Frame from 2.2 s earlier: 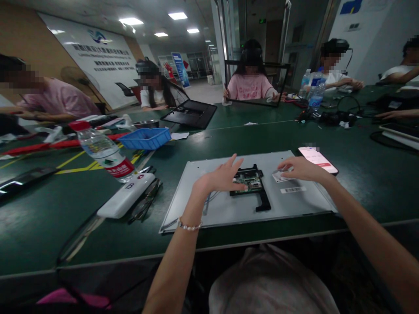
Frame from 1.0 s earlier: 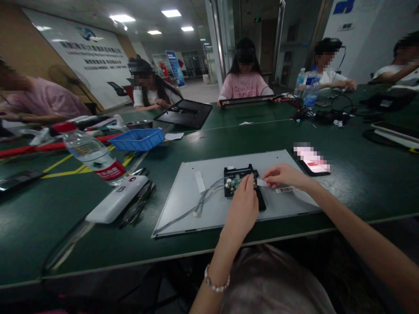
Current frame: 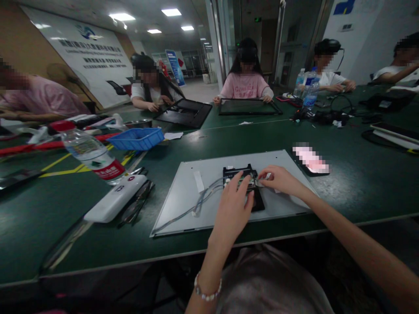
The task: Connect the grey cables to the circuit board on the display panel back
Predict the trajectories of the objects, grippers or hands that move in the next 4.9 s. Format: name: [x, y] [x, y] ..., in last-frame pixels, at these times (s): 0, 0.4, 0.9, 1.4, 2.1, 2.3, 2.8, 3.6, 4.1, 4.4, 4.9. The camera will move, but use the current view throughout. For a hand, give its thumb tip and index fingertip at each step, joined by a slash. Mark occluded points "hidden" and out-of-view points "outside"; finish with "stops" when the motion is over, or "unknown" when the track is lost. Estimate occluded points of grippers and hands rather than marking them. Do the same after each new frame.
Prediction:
long white tape strip: [198, 181] [198, 181] [199, 186] [203, 198] [203, 196] [204, 197] [203, 199] [199, 181] [196, 183] stops
small white tape piece: [259, 183] [260, 182] [260, 185] [260, 185] [260, 185] [260, 185] [265, 181] [272, 177] stops
short white tape piece: [230, 167] [230, 167] [230, 167] [230, 167] [230, 167] [230, 167] [230, 167] [230, 167] [230, 167] [230, 168] [262, 162]
left hand: [250, 193]/[251, 177] [200, 195]/[201, 187] [195, 191]/[198, 190] [204, 201]/[205, 194] [203, 199]/[202, 190] [203, 198]/[201, 188] [209, 200]/[208, 191] [199, 190]/[204, 188] [203, 189]/[206, 188] [202, 191]/[206, 191] [199, 184]/[203, 182]
right hand: [262, 182]/[259, 180] [264, 178]/[260, 178] [259, 179]/[254, 179] [219, 207]/[209, 201] [205, 240]/[205, 211] [206, 240]/[206, 213] [249, 198]/[242, 191] [283, 175]/[275, 176] [244, 168]/[238, 161] [231, 169]/[229, 170] [263, 162]/[260, 164]

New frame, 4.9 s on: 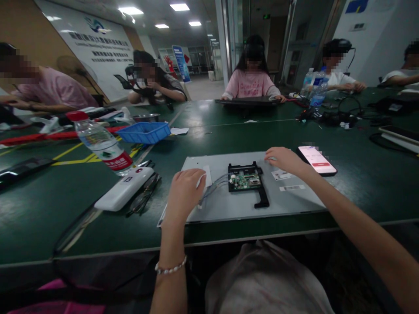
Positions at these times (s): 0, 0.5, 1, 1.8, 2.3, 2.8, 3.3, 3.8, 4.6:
small white tape piece: [276, 174] [276, 174] [276, 174] [276, 174] [276, 174] [276, 174] [277, 172] [276, 174] [265, 181]
short white tape piece: [267, 160] [267, 161] [267, 161] [248, 165] stops
left hand: [206, 177]/[209, 176] [232, 166]/[234, 146] [233, 190]/[235, 158] [232, 193]/[233, 160] [232, 193]/[234, 160] [233, 192]/[235, 158] [253, 182]/[260, 167] [254, 183]/[264, 175] [256, 190]/[267, 182]
right hand: [268, 160]/[265, 161] [270, 164]/[267, 160] [270, 161]/[267, 163] [252, 165]/[249, 168] [252, 165]/[250, 168] [259, 159]/[255, 159] [283, 173]/[278, 169] [277, 171]/[275, 172] [266, 181]/[263, 180]

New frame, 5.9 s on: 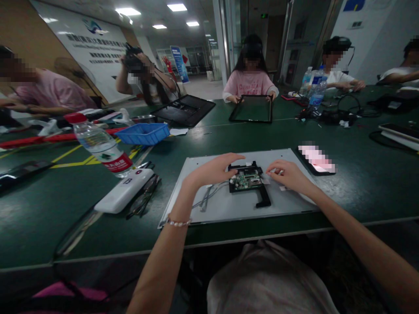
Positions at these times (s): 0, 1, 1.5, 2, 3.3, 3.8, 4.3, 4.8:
long white tape strip: hidden [210, 188] [213, 200] [210, 194] [211, 191] [229, 198] [244, 192] [242, 195]
small white tape piece: [265, 178] [263, 182] [263, 184] [263, 184] hidden [264, 179] [265, 177] [278, 174]
left hand: [236, 171]/[246, 159] [207, 182]/[211, 182] [213, 194]/[211, 187] [206, 199]/[212, 187] [215, 197]/[210, 187] [228, 205]/[229, 196] [243, 218]/[244, 206] [230, 198]/[229, 192]
right hand: [270, 174]/[266, 175] [253, 181]/[249, 182] [233, 196]/[226, 195] [209, 230]/[204, 210] [260, 201]/[251, 192] [270, 183]/[264, 179] [270, 181]/[266, 181] [289, 175]/[285, 177]

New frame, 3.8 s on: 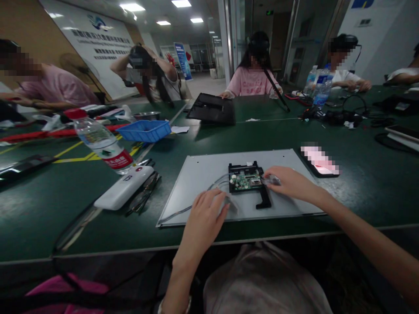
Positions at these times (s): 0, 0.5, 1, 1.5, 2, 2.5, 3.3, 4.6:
long white tape strip: [228, 200] [244, 194] [242, 197] [211, 189] [205, 181] stops
small white tape piece: [265, 181] [265, 179] [279, 176] [278, 176] hidden hidden [277, 174] [277, 174]
short white tape piece: [249, 163] [249, 163] [249, 163] [249, 163] [250, 164] [250, 163] [269, 160] [238, 162]
left hand: [227, 207]/[228, 197] [242, 220]/[244, 208] [230, 199]/[229, 192] [201, 174]/[206, 172] [200, 172]/[204, 171] [211, 162]/[213, 158] [240, 179]/[242, 154] [235, 188]/[241, 157]
right hand: [270, 185]/[264, 181] [271, 182]/[266, 183] [291, 177]/[286, 179] [283, 175]/[280, 176] [253, 166]/[249, 167] [250, 164]/[250, 167] [274, 158]/[270, 152] [243, 163]/[240, 165]

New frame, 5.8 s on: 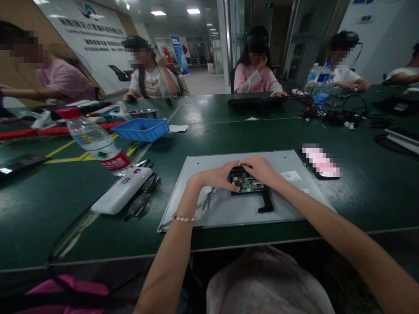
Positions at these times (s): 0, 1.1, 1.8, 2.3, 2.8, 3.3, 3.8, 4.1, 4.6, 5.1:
small white tape piece: [281, 177] [281, 177] [281, 177] [281, 177] [282, 176] [282, 176] [272, 183] stops
left hand: [239, 191]/[241, 161] [248, 191]/[241, 162] [250, 186]/[239, 157] [265, 198]/[263, 182] [266, 200]/[265, 183] [267, 201]/[266, 183] [269, 201]/[266, 182] [279, 204]/[272, 185] [277, 203]/[272, 187] [264, 201]/[257, 174]
right hand: [244, 166]/[240, 168] [245, 167]/[240, 167] [259, 157]/[254, 158] [290, 178]/[283, 173] [288, 175]/[282, 170] [288, 174]/[285, 174] [272, 183]/[269, 181] [271, 183]/[269, 181] [276, 185]/[272, 185] [282, 180]/[275, 179]

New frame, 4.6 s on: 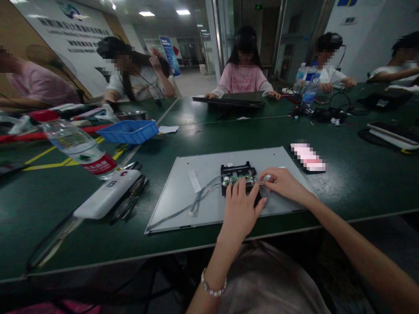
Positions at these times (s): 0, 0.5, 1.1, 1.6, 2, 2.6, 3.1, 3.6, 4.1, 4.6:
long white tape strip: [194, 181] [194, 181] [194, 181] [194, 188] [202, 198] [199, 199] [202, 201] [204, 199] [196, 186] [195, 179]
small white tape piece: [260, 182] [258, 183] [258, 183] [258, 183] [258, 183] [258, 183] [258, 183] [258, 182] [268, 174] [268, 174]
left hand: [264, 199]/[259, 184] [249, 198]/[242, 172] [198, 194]/[200, 185] [198, 196]/[200, 187] [204, 195]/[197, 185] [201, 204]/[204, 197] [203, 201]/[199, 191] [212, 202]/[212, 195] [199, 189]/[201, 189] [200, 191]/[204, 189]
right hand: [263, 182]/[260, 183] [269, 177]/[262, 177] [269, 180]/[263, 179] [263, 184]/[256, 182] [225, 209]/[214, 204] [207, 238]/[202, 209] [213, 244]/[207, 213] [263, 186]/[258, 181] [273, 175]/[266, 175] [274, 170]/[265, 163]

